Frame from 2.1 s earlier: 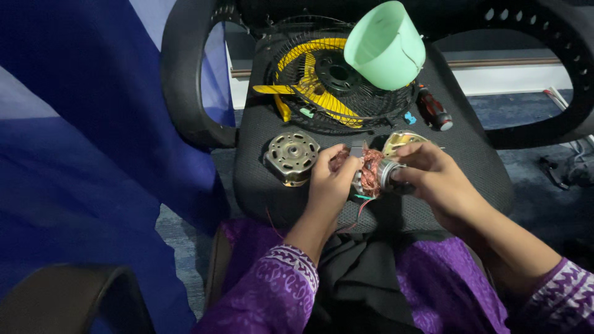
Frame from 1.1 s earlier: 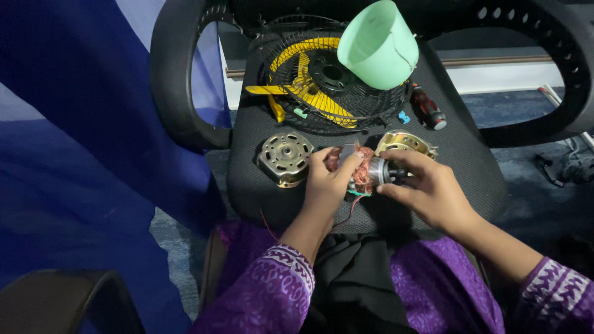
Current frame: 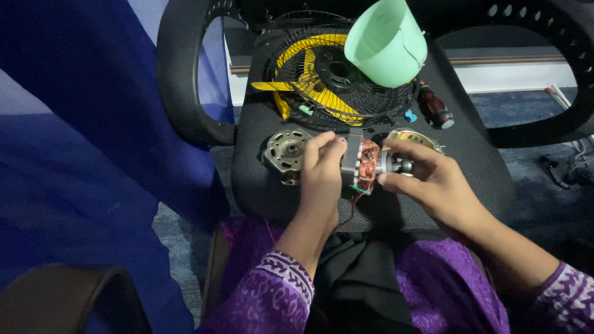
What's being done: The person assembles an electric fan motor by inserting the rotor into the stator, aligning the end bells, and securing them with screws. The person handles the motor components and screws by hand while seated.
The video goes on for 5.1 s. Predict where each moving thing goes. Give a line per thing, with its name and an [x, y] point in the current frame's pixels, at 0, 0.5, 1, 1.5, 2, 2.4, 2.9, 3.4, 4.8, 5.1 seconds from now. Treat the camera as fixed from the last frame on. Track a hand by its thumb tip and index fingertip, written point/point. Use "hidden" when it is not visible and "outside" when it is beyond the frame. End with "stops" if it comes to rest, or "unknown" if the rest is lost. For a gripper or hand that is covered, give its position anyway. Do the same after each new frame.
copper-wound motor stator: [359, 164] [363, 167] [367, 174] [360, 176] [360, 177] [374, 149] [364, 156] [360, 159] [359, 167] [354, 164]
steel rotor with shaft: [385, 163] [387, 163] [393, 155] [387, 152] [376, 153] [380, 128] [381, 138] [377, 145] [387, 175] [420, 160]
left hand: [339, 144]/[336, 135] [339, 147]/[338, 141] [344, 147]/[366, 151] [370, 217]/[338, 146] [373, 201]/[349, 151] [394, 182]/[363, 120] [374, 192]/[357, 117] [364, 199]/[355, 122] [352, 204]/[346, 139] [351, 194]/[340, 124]
right hand: [386, 180]/[383, 151] [391, 173]/[387, 149] [403, 167]/[390, 136] [395, 168]/[387, 139] [379, 161]/[376, 139] [384, 138]/[385, 114] [388, 154]/[378, 129] [382, 168]/[378, 135] [387, 189]/[386, 166] [423, 172]/[424, 148]

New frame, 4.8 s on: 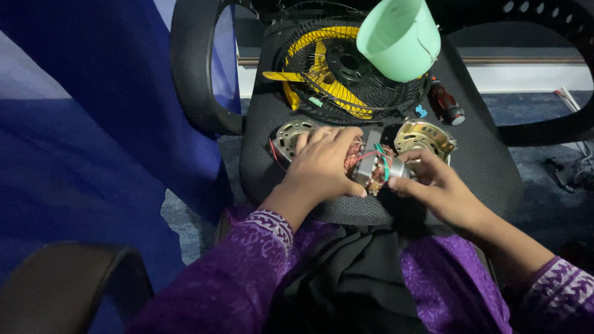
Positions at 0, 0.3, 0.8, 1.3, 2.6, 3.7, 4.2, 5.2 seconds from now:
copper-wound motor stator: [369, 161] [365, 158] [379, 170] [373, 147] [382, 138] [386, 148] [382, 147] [380, 143]
steel rotor with shaft: [397, 170] [431, 156] [489, 137] [465, 145] [397, 156] hidden hidden hidden
left hand: [362, 197]/[358, 133] [361, 187]/[352, 117] [355, 196]/[398, 145] [391, 164]/[354, 114] [398, 147]/[365, 127] [400, 174]/[363, 131] [385, 178]/[361, 134] [385, 169]/[356, 131]
right hand: [396, 184]/[396, 161] [433, 168]/[435, 144] [504, 135]/[483, 132] [481, 139]/[452, 135] [388, 172]/[418, 150] [400, 175]/[396, 189] [395, 173]/[397, 185] [396, 170]/[392, 181]

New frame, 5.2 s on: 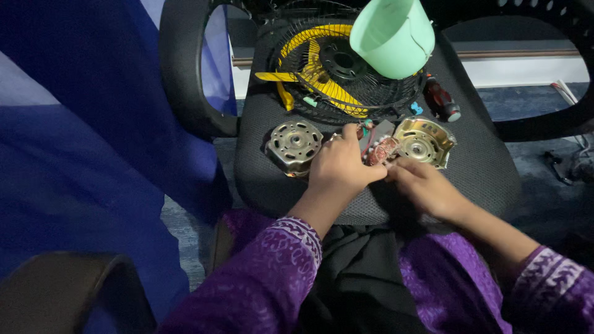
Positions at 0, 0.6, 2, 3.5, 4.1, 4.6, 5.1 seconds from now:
left hand: [381, 169]/[352, 132] [383, 171]/[354, 136] [372, 181]/[351, 131] [374, 181]/[351, 128] [373, 180]/[350, 128] [378, 179]/[347, 128] [391, 166]/[345, 116]
right hand: [393, 170]/[389, 181] [392, 169]/[396, 177] [396, 168]/[399, 181] [417, 148]/[418, 169] [433, 144]/[427, 161] [438, 158]/[435, 153] [449, 159]/[439, 153]

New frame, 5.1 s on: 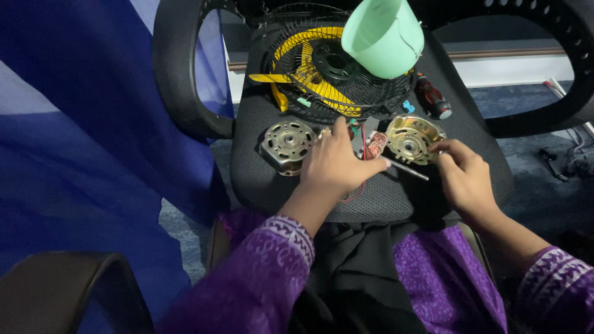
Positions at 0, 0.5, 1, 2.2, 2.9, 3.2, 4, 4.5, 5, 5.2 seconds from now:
copper-wound motor stator: [368, 143] [369, 141] [362, 152] [364, 148] [366, 152] [366, 150] [364, 151] [361, 151] [354, 152] [354, 151]
brass-coloured motor end bell: [414, 140] [411, 142] [412, 142] [415, 142] [424, 150] [419, 154] [395, 151] [391, 150] [384, 152] [385, 152]
left hand: [384, 167]/[337, 117] [378, 159]/[342, 121] [372, 189]/[341, 119] [387, 165]/[362, 118] [379, 174]/[352, 117] [380, 171]/[351, 115] [376, 174]/[347, 119] [372, 173]/[345, 119] [361, 177]/[340, 119] [358, 177]/[341, 121]
right hand: [442, 158]/[432, 153] [437, 156]/[426, 158] [405, 172]/[410, 159] [426, 159]/[442, 155] [452, 139]/[454, 134] [443, 142]/[449, 132] [419, 150]/[416, 130] [404, 181]/[398, 123] [389, 183]/[388, 124] [388, 182]/[384, 124]

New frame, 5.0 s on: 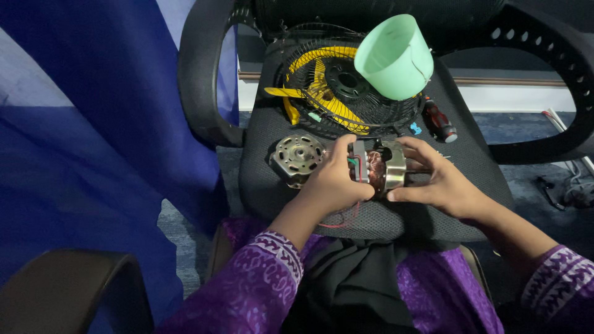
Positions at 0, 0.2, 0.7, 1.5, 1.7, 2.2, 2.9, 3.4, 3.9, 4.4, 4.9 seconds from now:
copper-wound motor stator: [363, 166] [363, 165] [366, 166] [368, 167] [372, 169] [378, 176] [365, 163] [365, 162] [372, 165] [385, 169] [391, 169]
brass-coloured motor end bell: [392, 168] [392, 168] [390, 168] [394, 168] [398, 172] [401, 174] [384, 165] [388, 159] [399, 166] [415, 171] [416, 171]
silver slotted motor end bell: [299, 158] [299, 158] [299, 158] [299, 158] [299, 158] [299, 158] [299, 158] [299, 158] [308, 152] [340, 145] [355, 158]
left hand: [369, 191]/[350, 134] [366, 191]/[351, 135] [365, 192]/[359, 141] [370, 201]/[358, 141] [370, 204]/[364, 139] [378, 201]/[379, 144] [386, 207]/[357, 136] [387, 196]/[342, 125] [324, 169]/[295, 120] [322, 127]/[339, 125] [360, 152]/[336, 137]
right hand: [395, 199]/[396, 141] [395, 197]/[393, 141] [391, 203]/[394, 143] [397, 204]/[394, 143] [400, 207]/[398, 149] [403, 194]/[399, 156] [389, 172]/[391, 140] [392, 173]/[393, 137] [402, 176]/[401, 145] [416, 184]/[418, 154] [418, 185]/[421, 152]

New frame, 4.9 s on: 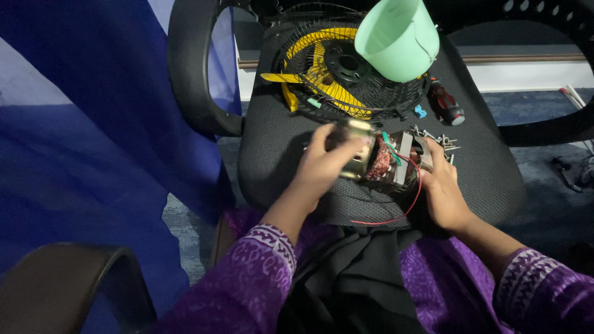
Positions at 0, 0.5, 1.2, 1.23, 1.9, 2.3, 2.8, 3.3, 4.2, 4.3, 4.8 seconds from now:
copper-wound motor stator: [393, 159] [402, 161] [404, 163] [406, 162] [393, 166] [382, 160] [366, 156] [367, 158] hidden hidden hidden
brass-coloured motor end bell: [419, 160] [420, 160] [421, 161] [421, 161] [409, 164] [398, 165] [390, 165] [383, 164] [380, 142] [381, 144] [378, 150]
silver slotted motor end bell: [354, 148] [377, 155] [383, 156] [384, 156] [372, 163] [364, 149] [346, 150] [349, 154] hidden hidden hidden
left hand: [359, 143]/[335, 127] [393, 155]/[357, 132] [392, 128]/[349, 137] [395, 131]/[351, 137] [382, 153]/[362, 136] [377, 159]/[347, 119] [363, 154]/[336, 125] [372, 169]/[335, 130] [367, 183]/[370, 111] [376, 192]/[377, 100] [366, 146]/[370, 143]
right hand: [420, 174]/[424, 140] [418, 177]/[422, 140] [415, 178]/[421, 140] [415, 178]/[421, 140] [402, 187]/[414, 139] [385, 189]/[403, 138] [382, 194]/[397, 143] [384, 196]/[390, 149] [383, 144]/[377, 128] [385, 145]/[375, 129] [407, 147]/[384, 128]

